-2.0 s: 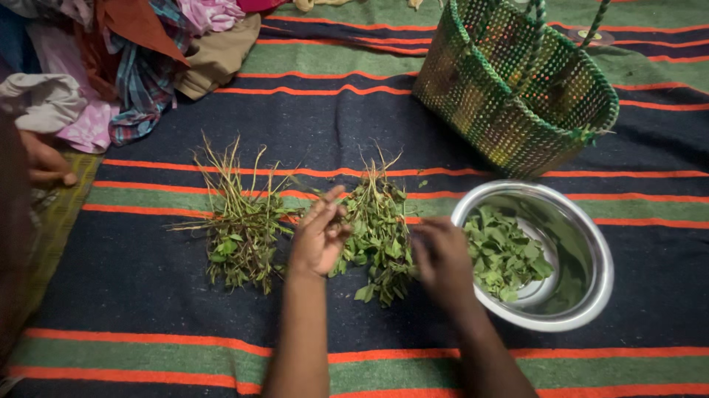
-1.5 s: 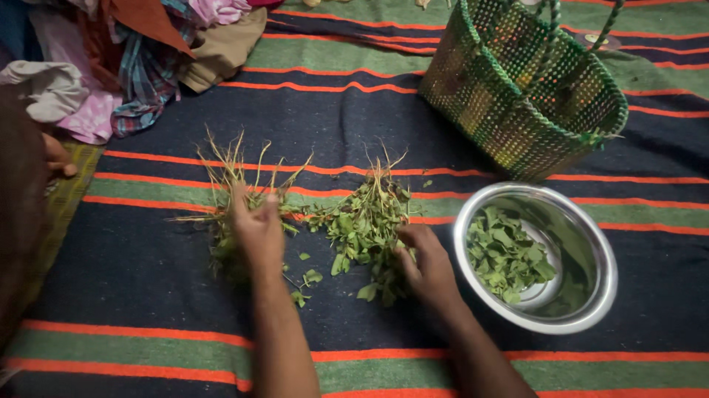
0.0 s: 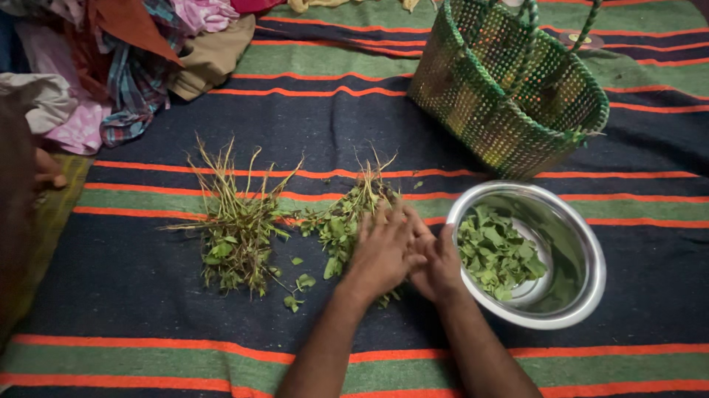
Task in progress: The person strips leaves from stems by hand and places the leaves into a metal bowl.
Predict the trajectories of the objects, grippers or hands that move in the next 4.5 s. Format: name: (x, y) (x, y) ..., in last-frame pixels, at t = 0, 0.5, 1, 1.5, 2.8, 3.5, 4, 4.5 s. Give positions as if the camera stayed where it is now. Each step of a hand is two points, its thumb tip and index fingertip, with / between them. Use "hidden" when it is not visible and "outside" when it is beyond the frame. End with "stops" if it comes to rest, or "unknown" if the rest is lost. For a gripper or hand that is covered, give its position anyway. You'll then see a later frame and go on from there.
leafy green stem with root: hidden hidden hidden (371, 232) (369, 224) (359, 217) stops
left hand: (423, 257)/(413, 215) (361, 220)/(358, 209) (378, 261)/(378, 239) (349, 232)/(355, 220) (361, 218)/(370, 219) (331, 205)/(336, 204) (339, 202)/(347, 200) (353, 210)/(352, 199)
right hand: (457, 223)/(403, 207) (377, 272)/(395, 253) (399, 259)/(397, 243) (411, 243)/(404, 230) (407, 237)/(401, 226) (398, 243)/(402, 223) (400, 241)/(398, 231) (413, 230)/(403, 223)

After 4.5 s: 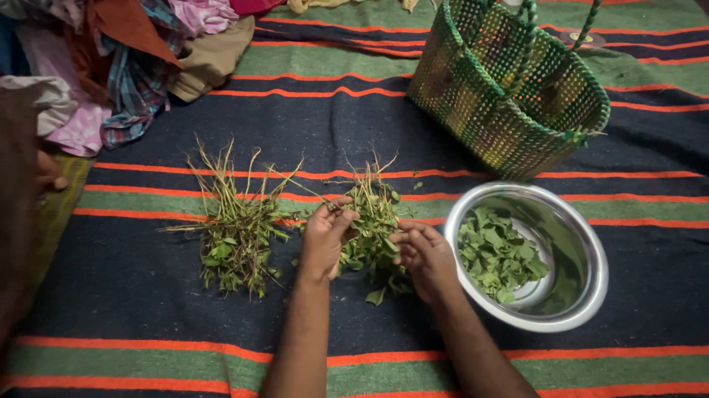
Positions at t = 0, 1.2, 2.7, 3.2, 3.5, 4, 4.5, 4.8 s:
left hand: (352, 212)/(351, 200) (360, 215)/(358, 204) (364, 218)/(363, 206) (360, 216)/(360, 204) (362, 216)/(362, 205) (375, 223)/(376, 211) (355, 212)/(357, 206) (362, 215)/(362, 208)
right hand: (413, 232)/(402, 225) (398, 245)/(384, 241) (396, 251)/(399, 257) (399, 243)/(389, 233) (392, 249)/(385, 247) (395, 254)/(393, 252) (392, 247)/(380, 240) (390, 246)/(384, 244)

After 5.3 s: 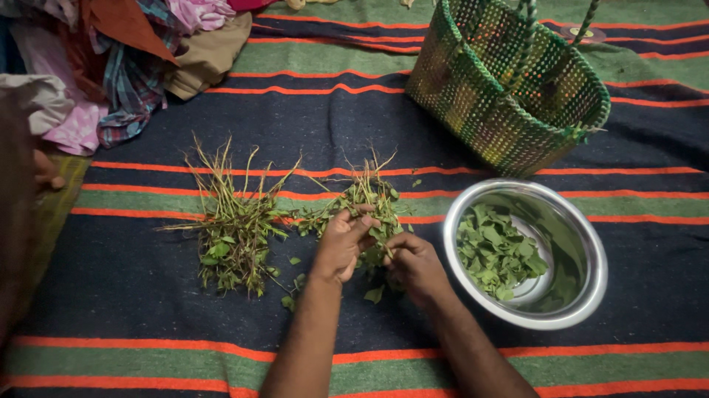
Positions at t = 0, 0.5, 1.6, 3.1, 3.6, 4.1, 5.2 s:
leafy green stem with root: (360, 220) (354, 216) (361, 216) (374, 222) (384, 224) (398, 227) (385, 226)
left hand: (369, 218)/(370, 209) (360, 213)/(358, 206) (379, 226)/(378, 217) (386, 235)/(385, 223) (390, 241)/(387, 225) (394, 243)/(394, 232) (386, 235)/(389, 218)
right hand: (394, 253)/(389, 249) (393, 242)/(389, 239) (404, 233)/(408, 230) (398, 242)/(399, 234) (405, 238)/(402, 234) (404, 236)/(404, 235) (398, 238)/(396, 236)

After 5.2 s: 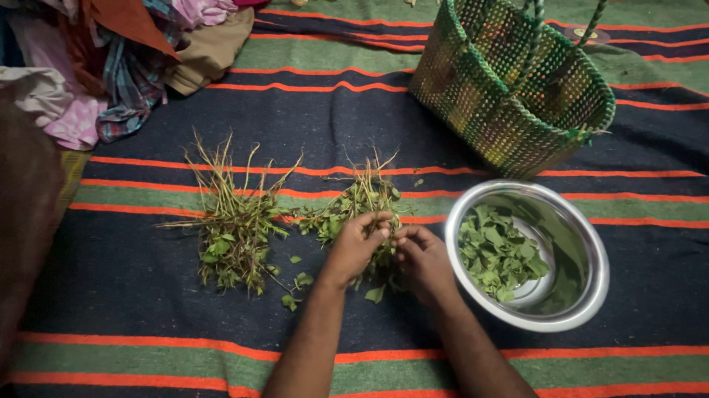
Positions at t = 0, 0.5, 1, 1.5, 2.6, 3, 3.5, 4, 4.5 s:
leafy green stem with root: (385, 226) (381, 228) (383, 226) (385, 227) (356, 217) (363, 222) stops
left hand: (386, 234)/(390, 217) (379, 225)/(386, 223) (381, 229)/(390, 229) (393, 239)/(390, 236) (361, 216)/(356, 202) (380, 233)/(385, 225) (384, 234)/(383, 228) (392, 247)/(387, 231) (386, 239)/(386, 229)
right hand: (398, 238)/(397, 236) (391, 244)/(390, 236) (396, 239)/(398, 236) (395, 238)/(394, 239) (391, 242)/(384, 246) (400, 236)/(396, 229) (404, 235)/(396, 239) stops

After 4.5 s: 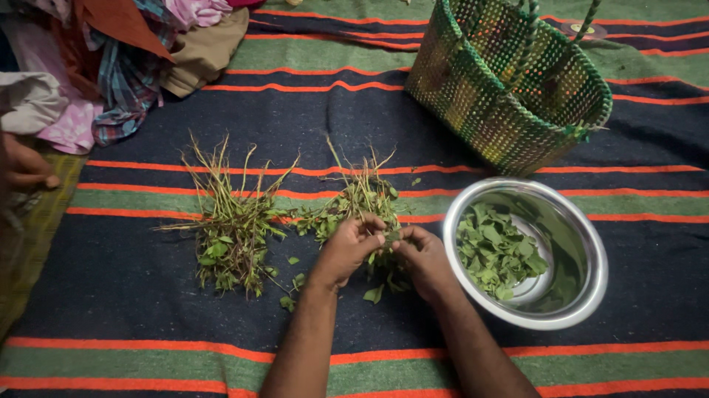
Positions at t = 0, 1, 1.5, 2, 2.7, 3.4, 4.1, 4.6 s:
leafy green stem with root: (366, 221) (366, 222) (361, 219) (362, 218) (375, 224) (357, 217) (366, 223) (349, 216)
left hand: (383, 240)/(384, 229) (385, 229)/(386, 223) (381, 229)/(378, 223) (383, 232)/(380, 222) (396, 250)/(392, 239) (378, 231)/(373, 219) (385, 238)/(383, 224) (367, 227)/(361, 214)
right hand: (395, 245)/(394, 240) (391, 248)/(391, 245) (394, 247)/(393, 243) (397, 240)/(400, 237) (398, 243)/(399, 241) (401, 238)/(398, 236) (387, 244)/(384, 248) (380, 257)/(376, 247)

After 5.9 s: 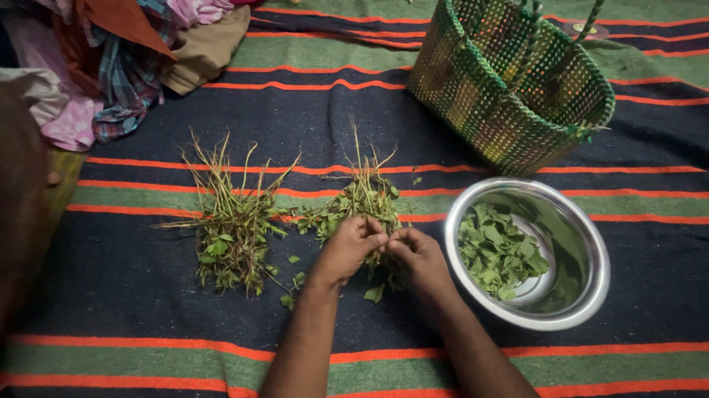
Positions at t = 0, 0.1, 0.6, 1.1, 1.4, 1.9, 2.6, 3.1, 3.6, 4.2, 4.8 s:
leafy green stem with root: (366, 219) (368, 221) (349, 217) (362, 216) (362, 221) (362, 220) (314, 200) hidden hidden hidden hidden
left hand: (387, 237)/(385, 234) (388, 237)/(386, 233) (370, 216)/(365, 215) (384, 224)/(381, 215) (391, 237)/(389, 224) (391, 235)/(388, 225) (335, 218)/(338, 210) (307, 206)/(296, 188) (368, 240)/(387, 234) (373, 227)/(379, 221) (375, 229)/(371, 211)
right hand: (390, 245)/(388, 248) (391, 240)/(390, 242) (389, 245)/(388, 242) (399, 237)/(400, 238) (400, 237)/(401, 236) (395, 240)/(395, 240) (494, 232)/(493, 220) (406, 245)/(403, 235) (397, 256)/(385, 245) (395, 260)/(390, 251) (375, 258)/(385, 243)

